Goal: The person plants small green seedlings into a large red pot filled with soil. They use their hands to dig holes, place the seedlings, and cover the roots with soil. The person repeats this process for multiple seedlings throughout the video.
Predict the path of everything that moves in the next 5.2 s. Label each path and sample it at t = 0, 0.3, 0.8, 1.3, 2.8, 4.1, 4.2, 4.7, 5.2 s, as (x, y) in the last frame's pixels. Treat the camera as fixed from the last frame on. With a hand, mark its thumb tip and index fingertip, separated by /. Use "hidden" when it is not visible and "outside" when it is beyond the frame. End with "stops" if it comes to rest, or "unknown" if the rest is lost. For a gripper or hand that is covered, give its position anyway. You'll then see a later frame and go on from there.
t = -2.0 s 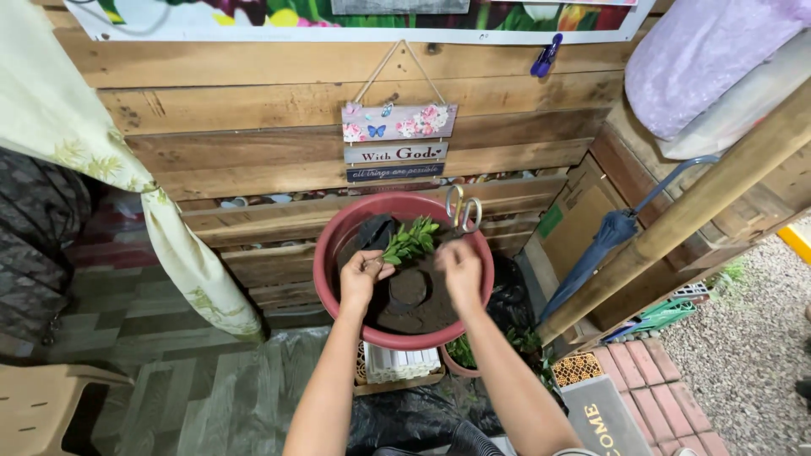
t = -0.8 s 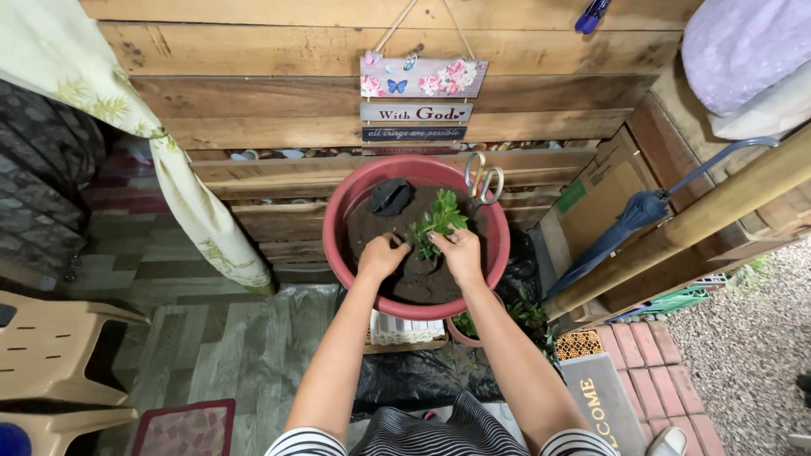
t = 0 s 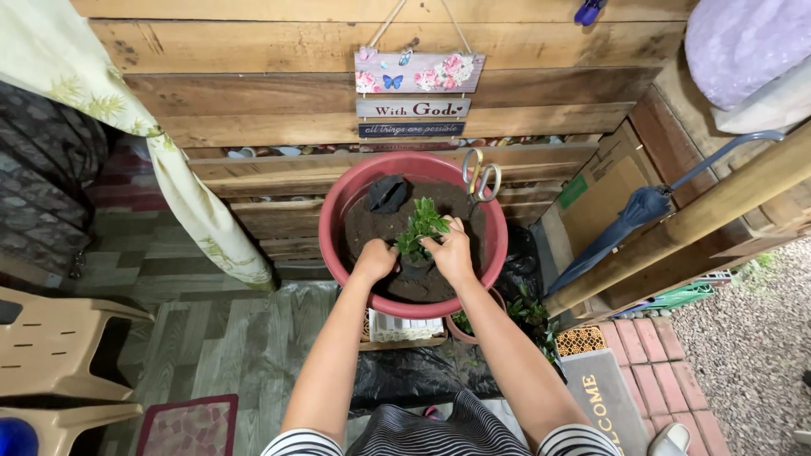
left hand: (397, 249)/(394, 262) (396, 249)/(395, 262) (396, 249)/(390, 258) (396, 244)/(385, 242) (390, 252)/(407, 239) (391, 251)/(407, 246) (391, 251)/(406, 247) (388, 242)/(395, 235) (387, 249)/(398, 243)
right hand: (423, 241)/(425, 230) (422, 241)/(423, 229) (422, 247)/(423, 236) (434, 247)/(435, 220) (427, 260)/(420, 239) (423, 249)/(419, 238) (425, 249)/(419, 237) (419, 242)/(414, 238) (421, 243)/(409, 227)

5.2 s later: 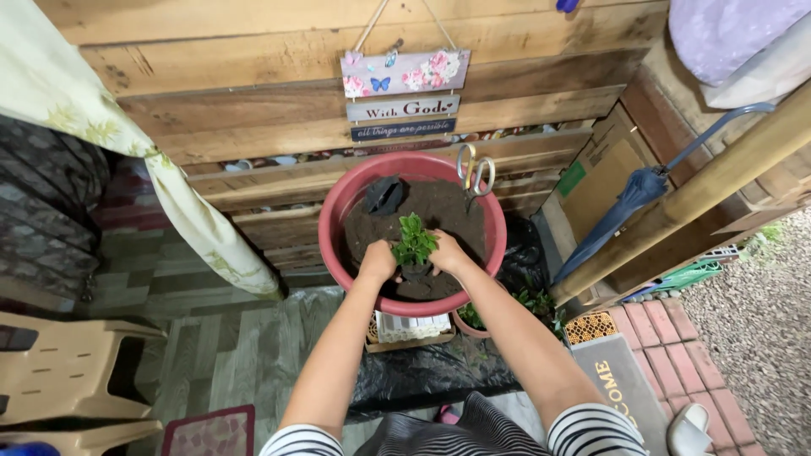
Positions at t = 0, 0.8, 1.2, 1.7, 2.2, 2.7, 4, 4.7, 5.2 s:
left hand: (393, 258)/(403, 251) (389, 246)/(390, 247) (400, 258)/(397, 267) (410, 263)/(397, 268) (397, 253)/(395, 264) (401, 253)/(391, 266) (397, 257)/(401, 250) (397, 261)/(391, 270) (412, 269)/(401, 277)
right hand: (427, 249)/(413, 234) (427, 249)/(425, 245) (425, 252)/(421, 249) (422, 259)/(420, 253) (428, 249)/(430, 233) (431, 254)/(430, 244) (421, 250)/(427, 254) (428, 259)/(431, 253) (428, 264)/(436, 262)

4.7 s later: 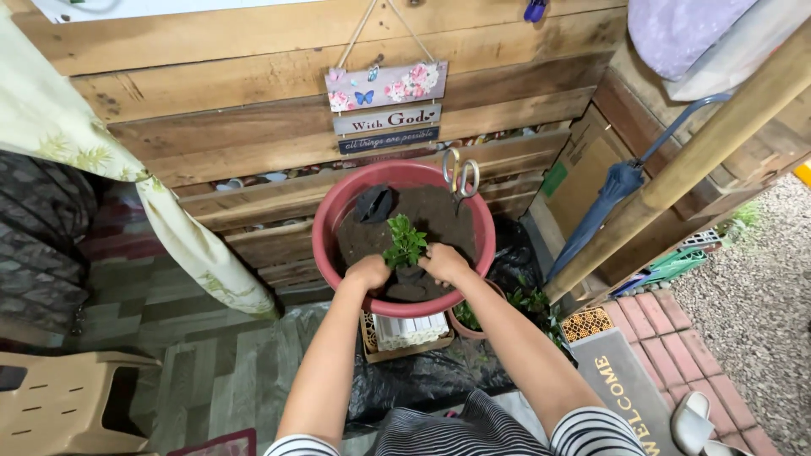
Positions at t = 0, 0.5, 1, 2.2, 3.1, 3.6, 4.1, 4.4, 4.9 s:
left hand: (390, 266)/(386, 276) (406, 273)/(396, 282) (408, 277)/(393, 283) (394, 270)/(386, 267) (395, 265)/(390, 262) (398, 263)/(394, 267) (396, 260)/(392, 264) (404, 267)/(398, 282) (407, 271)/(388, 248)
right hand: (420, 262)/(423, 256) (421, 266)/(428, 264) (420, 276)/(425, 267) (429, 265)/(434, 273) (436, 262)/(436, 266) (434, 259)/(435, 266) (433, 258)/(433, 267) (430, 258)/(434, 250) (426, 262)/(426, 245)

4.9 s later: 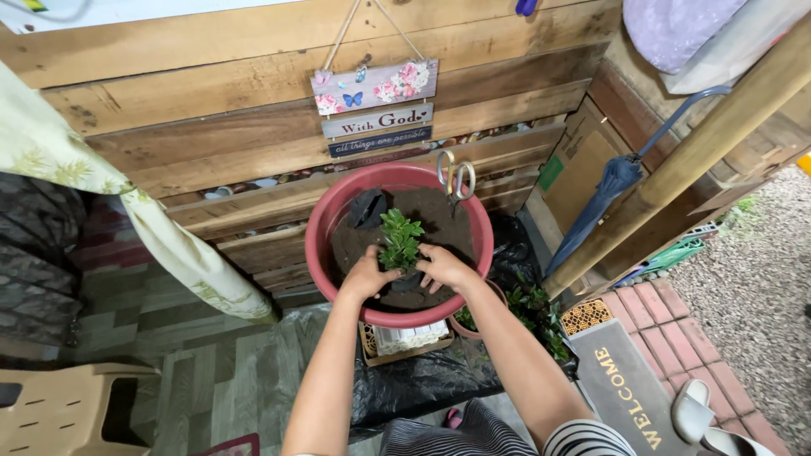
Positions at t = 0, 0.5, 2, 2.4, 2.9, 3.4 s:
left hand: (399, 273)/(380, 250) (399, 274)/(387, 250) (383, 258)/(387, 249) (381, 260)/(389, 249) (378, 256)/(386, 246) (372, 255)/(364, 250)
right hand: (418, 263)/(418, 245) (414, 265)/(407, 251) (404, 254)/(398, 244) (409, 258)/(401, 244) (407, 255)/(397, 246) (407, 253)/(410, 250)

